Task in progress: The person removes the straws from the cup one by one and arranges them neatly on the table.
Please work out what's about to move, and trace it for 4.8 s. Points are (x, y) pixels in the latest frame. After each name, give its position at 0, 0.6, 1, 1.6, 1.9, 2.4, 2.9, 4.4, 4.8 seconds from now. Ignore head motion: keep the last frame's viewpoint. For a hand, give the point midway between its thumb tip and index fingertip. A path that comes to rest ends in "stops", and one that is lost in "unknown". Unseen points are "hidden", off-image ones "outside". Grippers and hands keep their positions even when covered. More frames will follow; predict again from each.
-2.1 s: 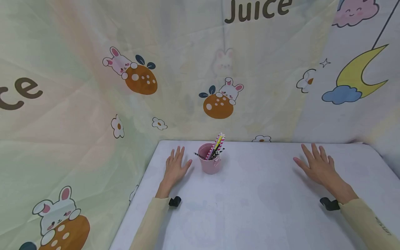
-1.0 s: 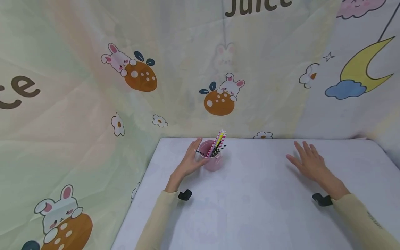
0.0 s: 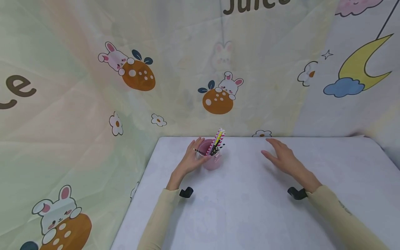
pink and white striped straw: hidden hidden hidden hidden (218, 144) (217, 144) (217, 143) (223, 130) (225, 124)
right hand: (267, 146) (255, 146) (244, 145) (228, 145) (225, 146) (222, 147) (221, 146) (225, 129) (229, 121)

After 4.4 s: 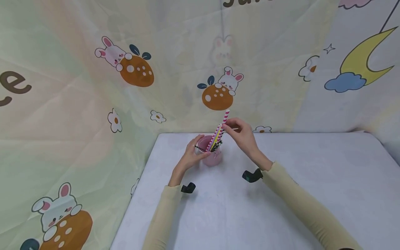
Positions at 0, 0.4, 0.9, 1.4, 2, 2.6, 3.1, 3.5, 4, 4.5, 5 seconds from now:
pink and white striped straw: (223, 126) (225, 120) (235, 116) (244, 125) (258, 138) (258, 145) stops
right hand: (225, 125) (229, 118) (240, 110) (243, 122) (250, 139) (251, 145) (251, 147) (251, 147) (250, 147) (243, 143) (237, 139)

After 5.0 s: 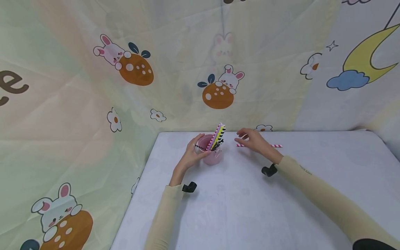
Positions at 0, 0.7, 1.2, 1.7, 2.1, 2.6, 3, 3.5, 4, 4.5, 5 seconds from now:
black and white striped straw: (218, 139) (218, 139) (218, 139) (218, 138) (218, 139) (219, 138) (221, 135) (226, 130) (232, 121) (242, 119) (249, 135)
right hand: (238, 138) (227, 138) (222, 140) (222, 140) (222, 139) (223, 136) (225, 132) (229, 126) (238, 115) (247, 114) (246, 133)

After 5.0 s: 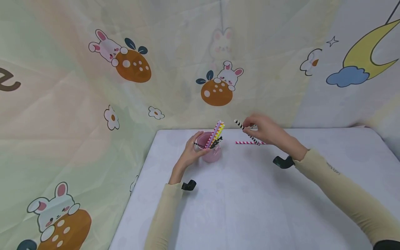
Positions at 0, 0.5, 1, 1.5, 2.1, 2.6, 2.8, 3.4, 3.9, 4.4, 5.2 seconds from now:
black and white striped straw: (248, 133) (261, 142) (259, 149) stops
right hand: (245, 131) (253, 143) (250, 147) (251, 147) (252, 148) (252, 148) (250, 148) (236, 140) (230, 134) (225, 135) (221, 137)

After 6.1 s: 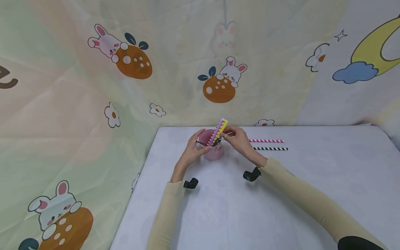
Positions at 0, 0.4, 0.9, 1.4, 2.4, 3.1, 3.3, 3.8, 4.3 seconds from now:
yellow straw: (219, 133) (221, 131) (224, 128) (229, 123) (249, 126) (267, 146) (265, 151) (265, 155) (265, 156)
right hand: (223, 134) (225, 130) (229, 124) (235, 117) (253, 122) (257, 145) (255, 150) (254, 152) (254, 153)

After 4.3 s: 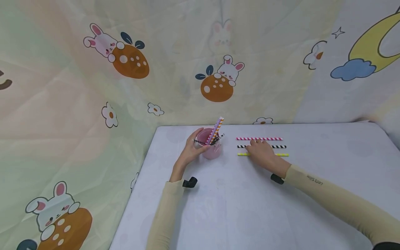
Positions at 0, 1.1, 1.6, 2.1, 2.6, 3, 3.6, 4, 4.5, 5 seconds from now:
orange and white striped straw: (216, 133) (216, 133) (216, 133) (216, 133) (216, 132) (216, 132) (218, 127) (221, 122) (228, 115) (238, 110)
right hand: (253, 152) (237, 138) (228, 128) (220, 131) (219, 131) (218, 131) (221, 124) (225, 119) (233, 111) (245, 107)

